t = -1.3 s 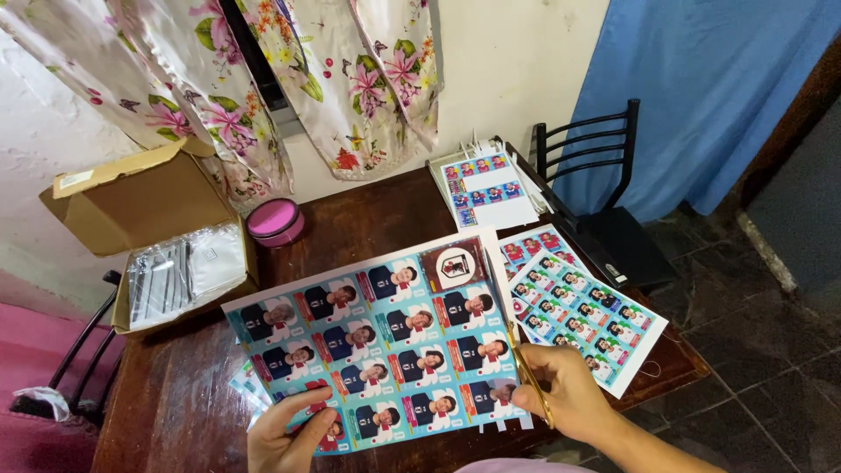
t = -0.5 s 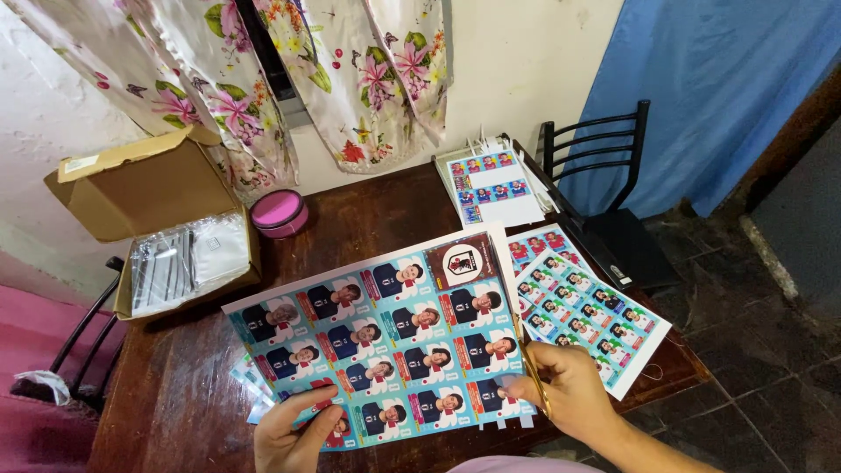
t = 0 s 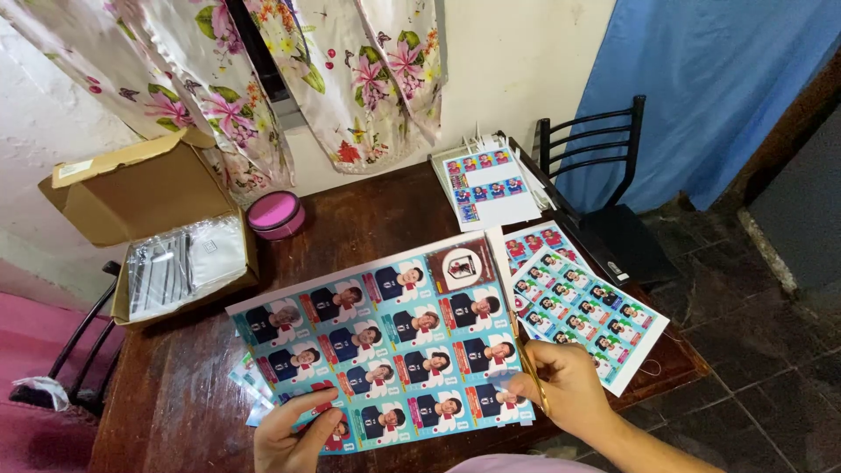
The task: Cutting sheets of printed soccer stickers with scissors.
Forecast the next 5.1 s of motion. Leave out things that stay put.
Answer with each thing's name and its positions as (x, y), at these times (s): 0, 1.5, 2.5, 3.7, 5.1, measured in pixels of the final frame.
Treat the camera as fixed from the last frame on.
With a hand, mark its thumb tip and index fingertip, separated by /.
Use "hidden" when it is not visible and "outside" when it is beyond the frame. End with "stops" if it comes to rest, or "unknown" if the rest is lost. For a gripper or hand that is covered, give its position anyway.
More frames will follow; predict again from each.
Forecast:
gold-handled scissors: (520, 342) (503, 244) (486, 360) stops
sticker sheet of players in navy jerseys: (388, 346) (391, 288) (311, 246) (318, 245) (331, 263)
left hand: (336, 415)/(336, 396) (374, 396)/(370, 377) (317, 360)/(303, 339) (324, 363)/(313, 342) (328, 370)/(316, 347)
right hand: (504, 380)/(510, 376) (479, 290)/(490, 282) (509, 436)/(503, 415) (515, 429)/(506, 417) (522, 430)/(514, 424)

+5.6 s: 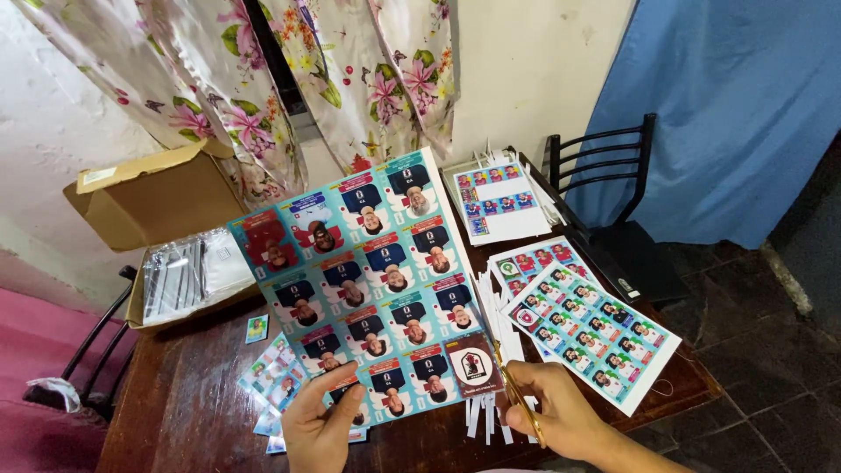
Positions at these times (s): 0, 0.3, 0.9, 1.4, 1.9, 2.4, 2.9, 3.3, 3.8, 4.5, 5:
gold-handled scissors: (503, 368) (503, 367) (505, 369) (507, 366) (509, 354) (511, 355) (516, 353) (527, 333) (523, 331) (488, 343) (552, 373)
sticker sheet of players in navy jerseys: (371, 297) (367, 295) (367, 297) (384, 311) (393, 322) (392, 318) (403, 328) (416, 347) (416, 346) (430, 371) (281, 401)
left hand: (360, 390)/(350, 367) (362, 391)/(351, 369) (362, 392)/(352, 371) (366, 403)/(361, 380) (376, 414)/(371, 391) (376, 412)/(372, 391) (379, 416)/(372, 395) (391, 429)/(388, 411) (391, 430)/(388, 410) (412, 435)/(408, 413) (372, 359)/(327, 357)
right hand: (507, 412)/(503, 406) (499, 415)/(514, 412) (494, 412)/(510, 413) (511, 411)/(494, 398) (505, 400)/(507, 394) (496, 397)/(514, 395) (504, 393)/(511, 388) (526, 378)/(503, 358) (510, 373)/(513, 369) (477, 362)/(492, 377) (549, 400)/(559, 423)

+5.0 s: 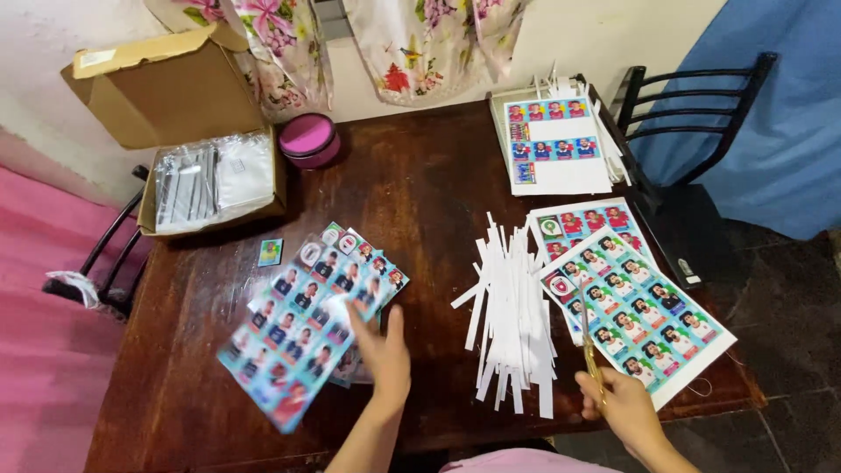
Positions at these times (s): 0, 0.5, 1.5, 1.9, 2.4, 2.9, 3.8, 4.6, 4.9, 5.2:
gold-handled scissors: (589, 348) (674, 389) (684, 332) (656, 289) (607, 331) (589, 367) (598, 370) (601, 373) (603, 373) (598, 368)
sticker sheet of players in navy jerseys: (296, 335) (341, 422) stops
sticker sheet of players in white jerseys: (635, 315) (635, 315) (619, 314) (558, 323) (371, 248) (390, 267) (404, 249) stops
left hand: (396, 310)/(347, 300) (444, 278)/(425, 261) (540, 294)/(532, 281) (467, 372)/(437, 306) (330, 338)/(316, 307) (327, 360)/(315, 329) (339, 348)/(324, 315) stops
right hand: (580, 376)/(586, 399) (656, 421)/(661, 447) (669, 354)/(670, 368) (634, 333)/(642, 340) (609, 404)/(605, 383) (627, 466)/(588, 430) (623, 461)/(590, 429) outside/(595, 434) outside/(602, 439) (620, 462)/(599, 443)

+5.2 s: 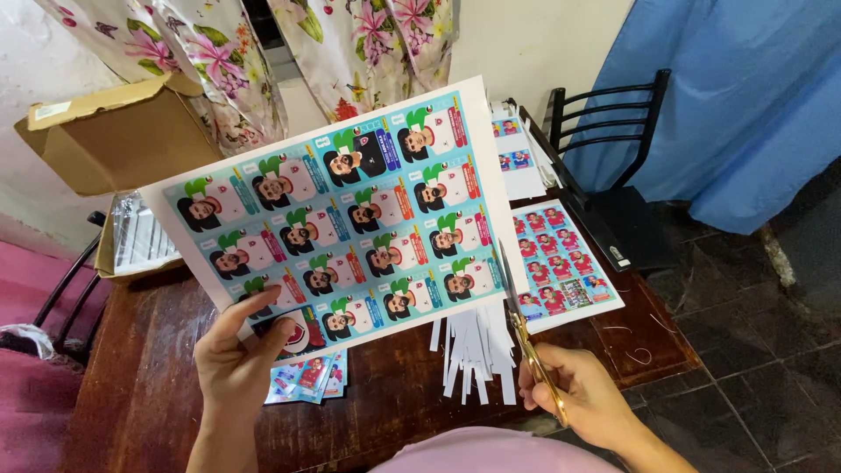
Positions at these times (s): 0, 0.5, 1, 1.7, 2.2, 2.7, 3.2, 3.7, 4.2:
gold-handled scissors: (516, 319) (517, 324) (515, 328) (511, 332) (515, 337) (519, 334) (517, 337) (521, 343) (514, 317)
sticker sheet of players in white jerseys: (342, 229) (338, 233) (338, 235) (350, 260) (370, 278) (364, 277) (360, 277) (361, 278) (365, 285)
left hand: (288, 325)/(277, 297) (285, 329)/(271, 300) (284, 330)/(272, 301) (289, 347)/(280, 315) (302, 357)/(298, 325) (303, 360)/(296, 330) (299, 363)/(293, 335) stops
right hand: (535, 389)/(527, 386) (523, 393)/(527, 395) (516, 393)/(529, 397) (559, 388)/(533, 402) (528, 375)/(507, 381) (520, 379)/(515, 376) (508, 381)/(516, 381) (506, 381)/(516, 383) (525, 373)/(510, 368)

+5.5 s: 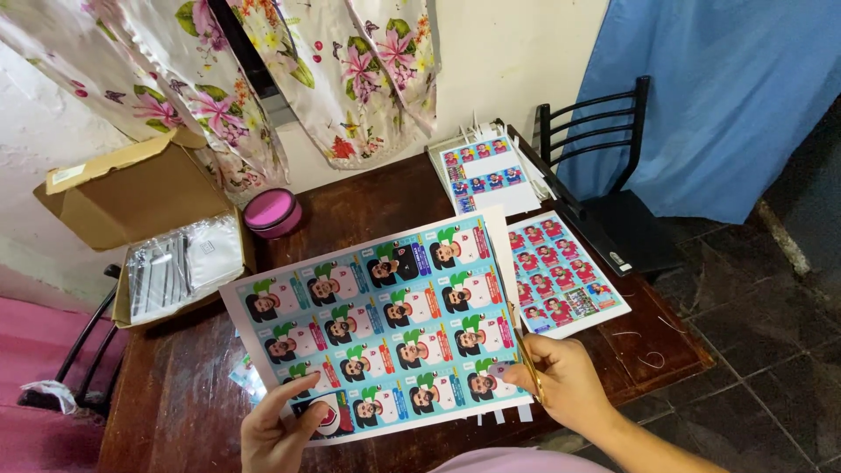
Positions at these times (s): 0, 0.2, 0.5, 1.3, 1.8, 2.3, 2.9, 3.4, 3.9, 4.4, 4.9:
gold-handled scissors: (518, 334) (515, 334) (508, 329) (483, 268) (540, 225) (496, 361) (500, 359) (501, 357) (503, 355) stops
sticker sheet of players in white jerseys: (377, 328) (377, 330) (390, 339) (395, 346) (409, 273) (326, 235) (332, 238) (335, 239) (329, 237) (325, 238) (353, 257)
left hand: (321, 408)/(316, 381) (322, 410)/(317, 382) (335, 409)/(331, 383) (310, 354)/(320, 346) (383, 368)/(374, 339) (338, 351)/(312, 318) (345, 354)/(321, 324) (346, 355)/(324, 324) (345, 357)/(322, 327) (343, 357)/(318, 326) (351, 369)/(330, 337)
right hand: (502, 375)/(515, 373) (502, 372)/(513, 372) (493, 358)/(497, 361) (472, 319)/(485, 307) (504, 266)/(513, 265) (514, 432)/(514, 414) (521, 429)/(513, 415) (522, 428)/(514, 416) (515, 424)/(522, 424) (510, 421)/(521, 420) (528, 425)/(524, 422)

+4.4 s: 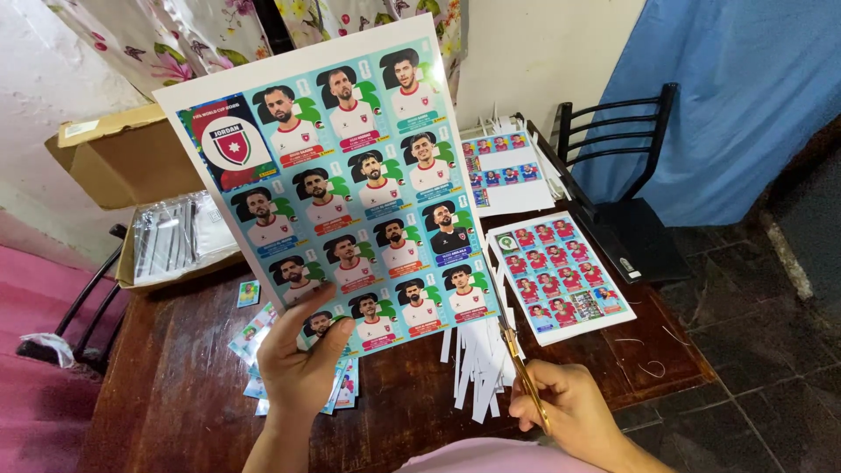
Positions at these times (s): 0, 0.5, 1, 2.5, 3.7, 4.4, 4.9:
gold-handled scissors: (510, 340) (515, 341) (521, 348) (520, 327) (526, 320) (526, 300) (524, 301)
sticker sheet of players in white jerseys: (343, 205) (369, 227) (378, 245) (402, 272) (414, 287) (417, 291) (414, 294)
left hand: (351, 324)/(328, 291) (358, 337)/(339, 304) (369, 355)/(354, 323) (379, 373)/(369, 342) (387, 373)/(380, 346) (390, 381)/(384, 352) (389, 384)/(382, 355)
right hand: (509, 404)/(520, 404) (529, 407)/(523, 406) (518, 396)/(510, 389) (518, 369)/(499, 350) (509, 348)/(505, 343) (507, 329)/(520, 337) (503, 325)/(516, 336)

